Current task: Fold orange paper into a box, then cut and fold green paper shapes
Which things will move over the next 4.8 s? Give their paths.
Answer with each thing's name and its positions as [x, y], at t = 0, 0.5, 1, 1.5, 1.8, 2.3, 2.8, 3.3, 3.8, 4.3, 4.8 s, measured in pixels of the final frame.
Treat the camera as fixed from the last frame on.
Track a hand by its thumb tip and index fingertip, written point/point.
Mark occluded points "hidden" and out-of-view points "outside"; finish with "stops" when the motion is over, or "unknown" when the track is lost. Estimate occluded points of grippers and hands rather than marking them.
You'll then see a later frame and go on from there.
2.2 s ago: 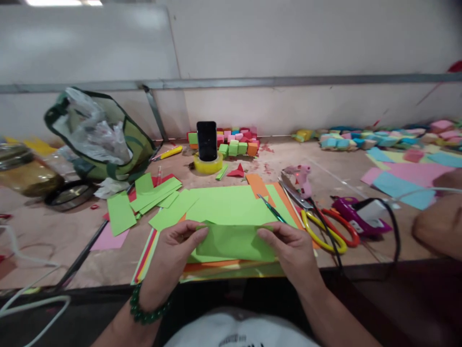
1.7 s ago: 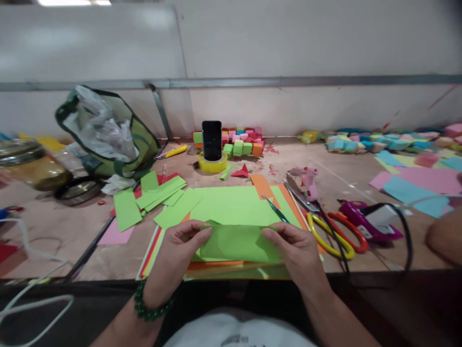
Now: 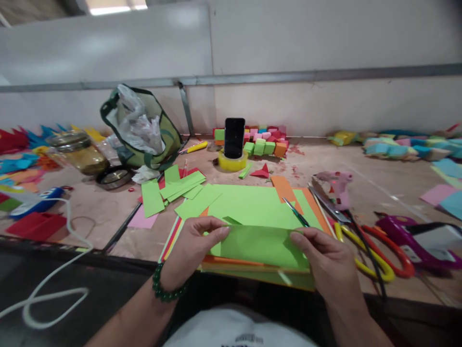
square green paper sheet: [258, 246] [256, 244] [257, 240] [256, 237] [255, 236] [249, 239] [254, 239] [250, 236] [249, 236] [250, 242] [251, 242]
left hand: [231, 229]/[227, 235] [226, 226]/[224, 231] [227, 221]/[224, 227] [229, 218]/[223, 225] [228, 216]/[223, 224] [223, 225]/[223, 232] [230, 236]/[245, 239] [228, 251]/[251, 257] [224, 252]/[242, 267] [226, 254]/[245, 265] [238, 259]/[246, 262]
right hand: [290, 234]/[290, 236] [288, 234]/[288, 240] [288, 228]/[289, 235] [285, 224]/[286, 236] [285, 224]/[286, 235] [269, 230]/[280, 244] [268, 230]/[276, 243] [256, 251]/[245, 254] [252, 264]/[244, 265] [286, 268]/[276, 276] [267, 265]/[256, 266]

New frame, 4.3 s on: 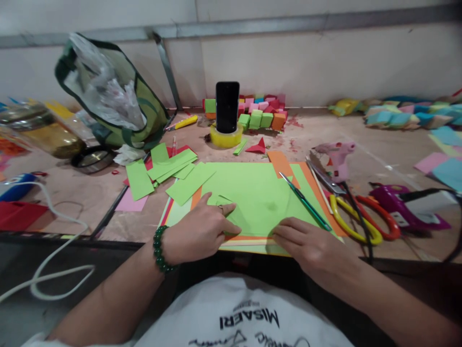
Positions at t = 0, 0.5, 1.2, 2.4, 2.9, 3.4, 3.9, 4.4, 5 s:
square green paper sheet: [247, 218] [248, 218] [242, 218] [255, 220] [256, 219] [255, 222] [258, 225] [252, 223] [255, 239]
left hand: [223, 231]/[241, 240] [235, 236]/[243, 237] [201, 241]/[218, 232] [252, 230]/[245, 228] [258, 239]/[254, 219] [255, 242]/[252, 222] [242, 222]/[251, 218] [241, 211]/[244, 219] [244, 211]/[243, 226]
right hand: [283, 241]/[273, 248] [264, 239]/[252, 240] [266, 241]/[251, 242] [289, 220]/[276, 208] [265, 232]/[262, 227] [263, 237]/[262, 205] [283, 232]/[276, 220] [262, 213]/[262, 195] [260, 217]/[259, 204]

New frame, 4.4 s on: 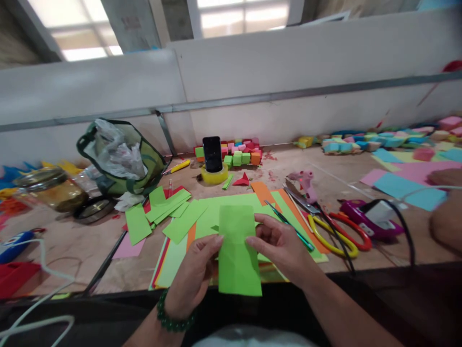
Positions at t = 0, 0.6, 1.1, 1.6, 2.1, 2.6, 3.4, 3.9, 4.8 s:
square green paper sheet: [238, 249] [243, 264] [245, 264] [245, 259] [249, 268] [244, 243] [247, 241] [247, 243] [242, 234]
left hand: [227, 239]/[231, 246] [231, 238]/[232, 253] [235, 241]/[240, 246] [235, 241]/[232, 245] [239, 244]/[240, 249] [238, 246]/[234, 229] [232, 252]/[248, 250] [257, 280]/[246, 244] [255, 295]/[246, 246]
right hand: [244, 238]/[245, 222] [244, 242]/[243, 231] [245, 235]/[246, 227] [248, 234]/[245, 217] [254, 228]/[257, 204] [258, 219]/[263, 198] [259, 234]/[255, 216] [260, 234]/[260, 237] [245, 222]/[262, 221]

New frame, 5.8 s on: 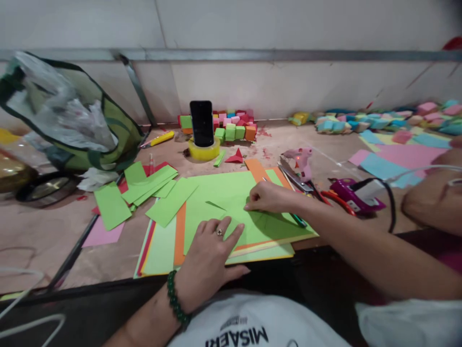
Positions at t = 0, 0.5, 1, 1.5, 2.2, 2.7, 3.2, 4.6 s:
square green paper sheet: [240, 223] [237, 223] [232, 225] [235, 222] [233, 224] [233, 223] [237, 228] [238, 248]
left hand: [247, 268]/[244, 227] [244, 275]/[242, 226] [236, 270]/[233, 231] [223, 278]/[225, 245] [236, 268]/[217, 247] [234, 251]/[222, 244] [216, 227]/[210, 246] [218, 262]/[228, 246]
right hand: [246, 210]/[258, 210] [232, 205]/[244, 209] [224, 216]/[239, 213] [239, 200]/[250, 202] [253, 209]/[264, 207] [251, 235]/[247, 211] [258, 224]/[243, 211] [259, 255]/[249, 239]

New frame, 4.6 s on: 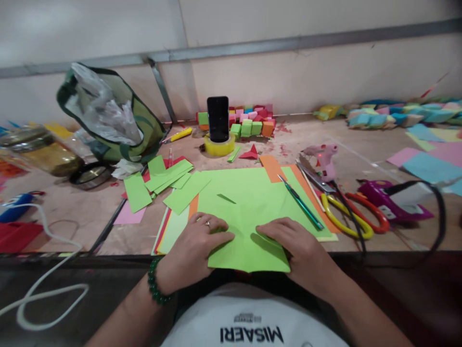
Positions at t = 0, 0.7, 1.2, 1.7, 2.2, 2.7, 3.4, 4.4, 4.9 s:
square green paper sheet: [245, 241] [244, 222] [242, 221] [247, 216] [243, 234] [243, 223] [244, 219] [244, 222] [245, 208]
left hand: [225, 252]/[236, 238] [220, 229]/[238, 217] [212, 234]/[221, 227] [221, 224]/[224, 195] [220, 240]/[232, 235] [215, 230]/[216, 237] [223, 229]/[212, 236] [204, 248]/[214, 245] [214, 226]/[234, 223]
right hand: [267, 250]/[256, 234] [259, 232]/[247, 230] [285, 238]/[266, 240] [278, 236]/[279, 209] [272, 240]/[253, 235] [264, 229]/[256, 219] [260, 226]/[261, 213] [297, 240]/[279, 239] [285, 228]/[304, 203]

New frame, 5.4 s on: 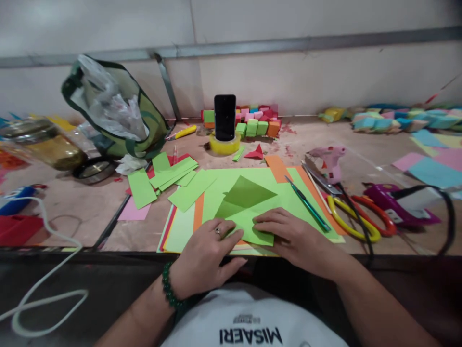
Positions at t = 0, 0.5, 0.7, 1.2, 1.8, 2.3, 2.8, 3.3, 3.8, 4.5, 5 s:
left hand: [244, 258]/[246, 234] [238, 251]/[241, 240] [239, 249]/[241, 241] [245, 250]/[246, 234] [242, 247]/[245, 234] [238, 246]/[244, 240] [239, 248]/[243, 241] [231, 228]/[238, 219] [226, 237]/[243, 228] [226, 242]/[241, 237] [226, 249]/[241, 243]
right hand: [274, 238]/[255, 232] [255, 214]/[259, 218] [253, 214]/[259, 218] [252, 215]/[258, 217] [250, 224]/[254, 209] [275, 217]/[273, 206] [282, 215]/[274, 210] [278, 231]/[268, 211] [282, 233]/[259, 223] [267, 239]/[257, 243] [250, 218]/[256, 220]

